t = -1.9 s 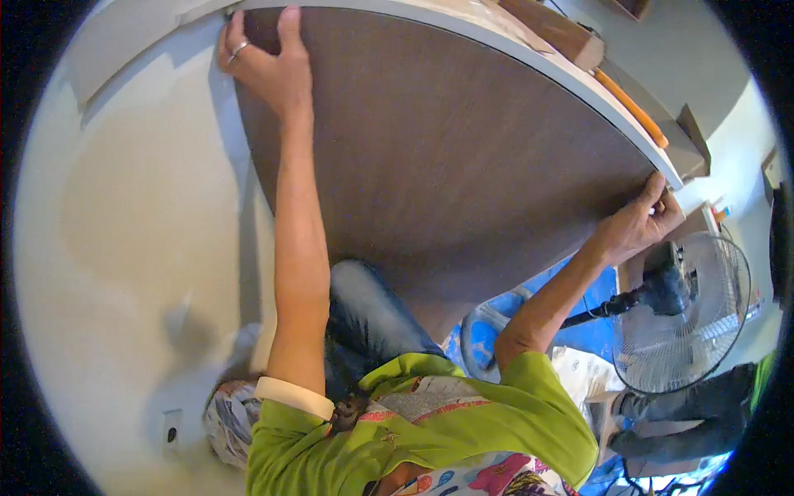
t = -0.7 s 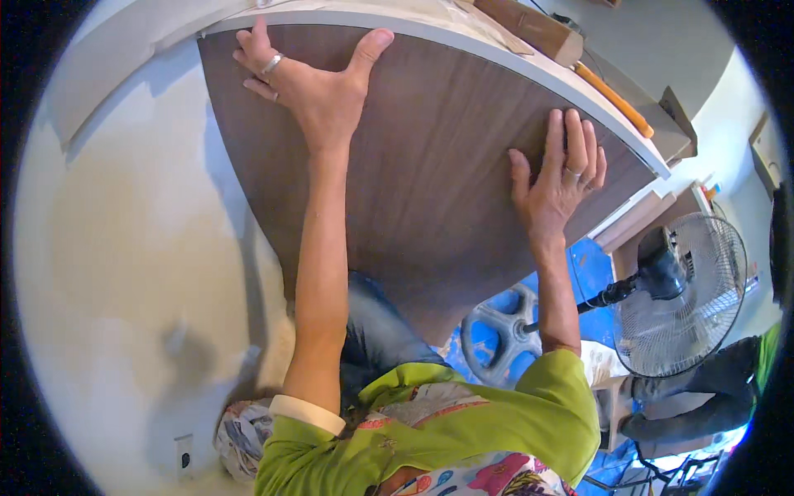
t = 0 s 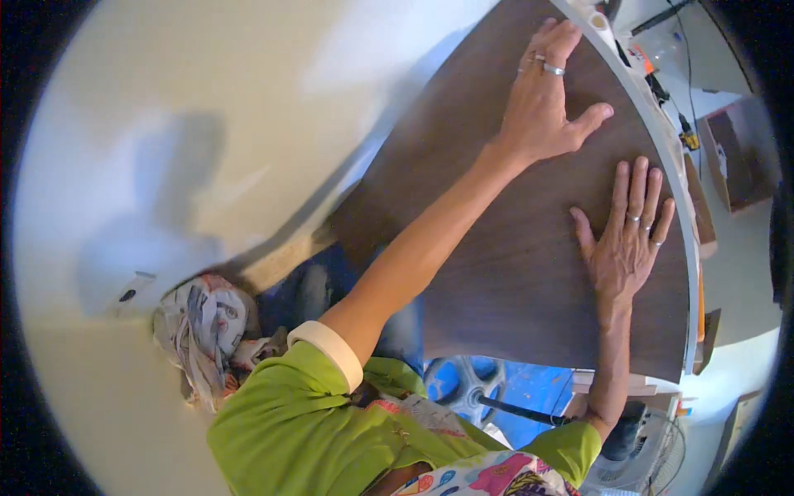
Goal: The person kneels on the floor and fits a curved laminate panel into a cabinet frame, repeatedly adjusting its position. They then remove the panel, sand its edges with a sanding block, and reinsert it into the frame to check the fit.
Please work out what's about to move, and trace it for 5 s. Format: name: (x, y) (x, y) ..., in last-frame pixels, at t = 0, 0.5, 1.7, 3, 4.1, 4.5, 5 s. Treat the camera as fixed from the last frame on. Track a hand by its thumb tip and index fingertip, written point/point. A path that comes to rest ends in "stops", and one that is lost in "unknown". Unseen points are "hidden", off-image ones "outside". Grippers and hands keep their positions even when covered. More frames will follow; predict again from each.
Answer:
brown wood-grain laminate panel: (515, 223) (487, 248) (497, 215) (519, 212) (557, 235) stops
left hand: (608, 121)/(572, 31) (548, 129)/(546, 86) (369, 223)/(361, 217) (564, 100)/(540, 23) (581, 82)/(511, 2) (576, 76)/outside unknown
right hand: (574, 208)/(623, 161) (578, 173)/(606, 118) (573, 162)/(600, 106) (556, 165)/(585, 104) (647, 317)/(666, 308) (652, 297)/(668, 285) (622, 231)/(649, 204)

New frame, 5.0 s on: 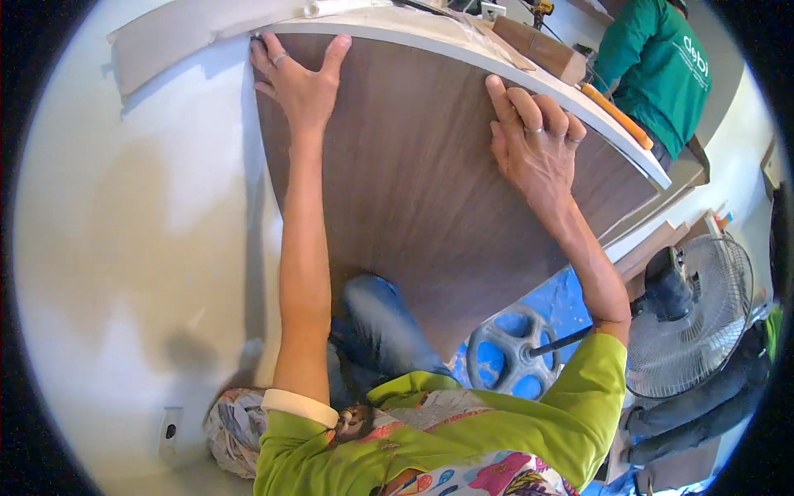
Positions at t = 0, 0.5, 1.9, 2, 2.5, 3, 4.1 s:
brown wood-grain laminate panel: (428, 186) (428, 189) (441, 192) (436, 190) (425, 196) (406, 192) (382, 191)
right hand: (499, 129)/(492, 86) (494, 128)/(488, 81) (528, 166)/(542, 122) (532, 168)/(545, 123) (501, 143)/(495, 95) (500, 139)/(486, 89) (430, 116)/(390, 75)

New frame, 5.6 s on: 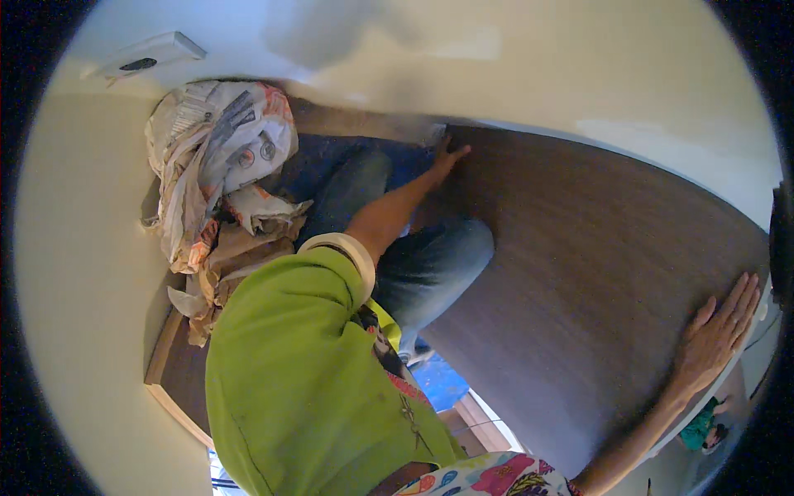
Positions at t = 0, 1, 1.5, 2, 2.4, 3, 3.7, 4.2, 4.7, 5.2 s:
brown wood-grain laminate panel: (577, 279) (596, 276) (615, 321) (617, 331) (613, 336) (614, 364) (617, 365) (621, 335) (620, 325) (617, 351)
left hand: (470, 148)/(448, 136) (479, 151)/(473, 129) (688, 239)/(722, 220) (699, 247)/(738, 229) (718, 257)/(754, 239) (716, 273)/(758, 240) (715, 267)/(757, 234) (717, 288)/(757, 244) (727, 321)/(762, 247) (733, 306)/(766, 246)
right hand: (722, 294)/(748, 270) (712, 280)/(745, 251) (706, 280)/(743, 260) (700, 285)/(731, 268) (683, 309)/(717, 291) (604, 423)/(632, 426) (575, 458)/(592, 458) (577, 464)/(592, 464) (575, 465)/(589, 465) (587, 440)/(603, 462)

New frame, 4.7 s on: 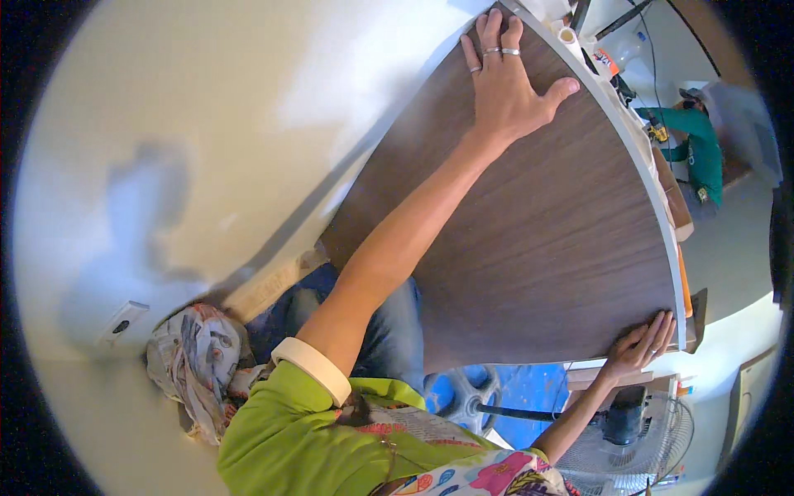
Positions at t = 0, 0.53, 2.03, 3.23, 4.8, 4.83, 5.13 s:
brown wood-grain laminate panel: (515, 217) (528, 235) (540, 241) (547, 246) (537, 271) (537, 271) (545, 259)
left hand: (576, 92)/(513, 21) (567, 77)/(514, 15) (606, 139)/(581, 62) (599, 129)/(582, 66) (602, 115)/(565, 65) (602, 115)/(565, 64) (597, 108)/(562, 60)
right hand: (651, 328)/(663, 313) (627, 305)/(663, 299) (587, 227)/(615, 187) (624, 287)/(646, 263) (650, 262)/(672, 245) (652, 258)/(673, 241) (643, 222)/(655, 226)

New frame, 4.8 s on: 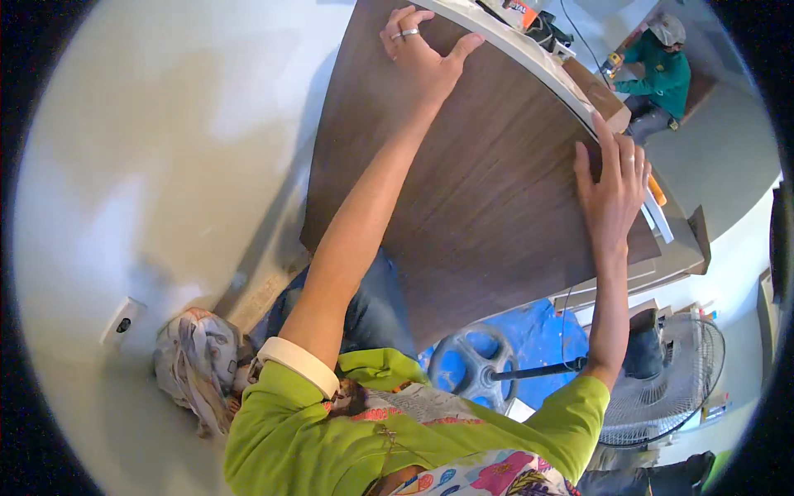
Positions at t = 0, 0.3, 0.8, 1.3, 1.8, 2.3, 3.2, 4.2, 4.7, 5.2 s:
brown wood-grain laminate panel: (465, 192) (470, 179) (476, 137) (557, 193) (661, 285) (639, 338) outside hidden hidden hidden
wooden sanding block: (597, 94) (597, 94) (597, 94) (597, 94) (566, 103) (604, 61) hidden hidden hidden hidden
left hand: (482, 37)/(430, 10) (476, 35)/(427, 8) (464, 52)/(436, 23) (578, 123)/(582, 80) (631, 207)/(616, 216) (632, 262)/(624, 264) (610, 484)/(617, 485) unknown
right hand: (585, 146)/(596, 118) (556, 112)/(576, 115) (521, 133)/(528, 140) (593, 138)/(592, 144) (556, 81)/(563, 103) (597, 56)/(593, 79) unknown

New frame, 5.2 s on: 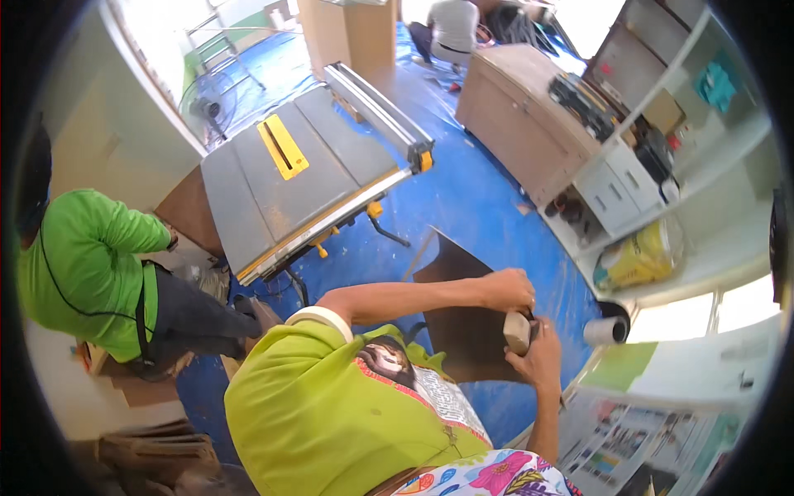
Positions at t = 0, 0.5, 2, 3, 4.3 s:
brown wood-grain laminate panel: (471, 329) (528, 210) (557, 47) (526, 53) (515, 64)
wooden sanding block: (517, 332) (582, 209) (622, 84) (496, 49) (494, 85)
left hand: (519, 315)/(521, 312) (580, 207)/(584, 205) (508, 42)/(507, 43) (548, 33)/(546, 33) (502, 82)/(512, 86)
right hand: (509, 353)/(532, 326) (572, 230)/(586, 217) (620, 73)/(635, 83) (493, 54)/(495, 63) (498, 93)/(495, 99)

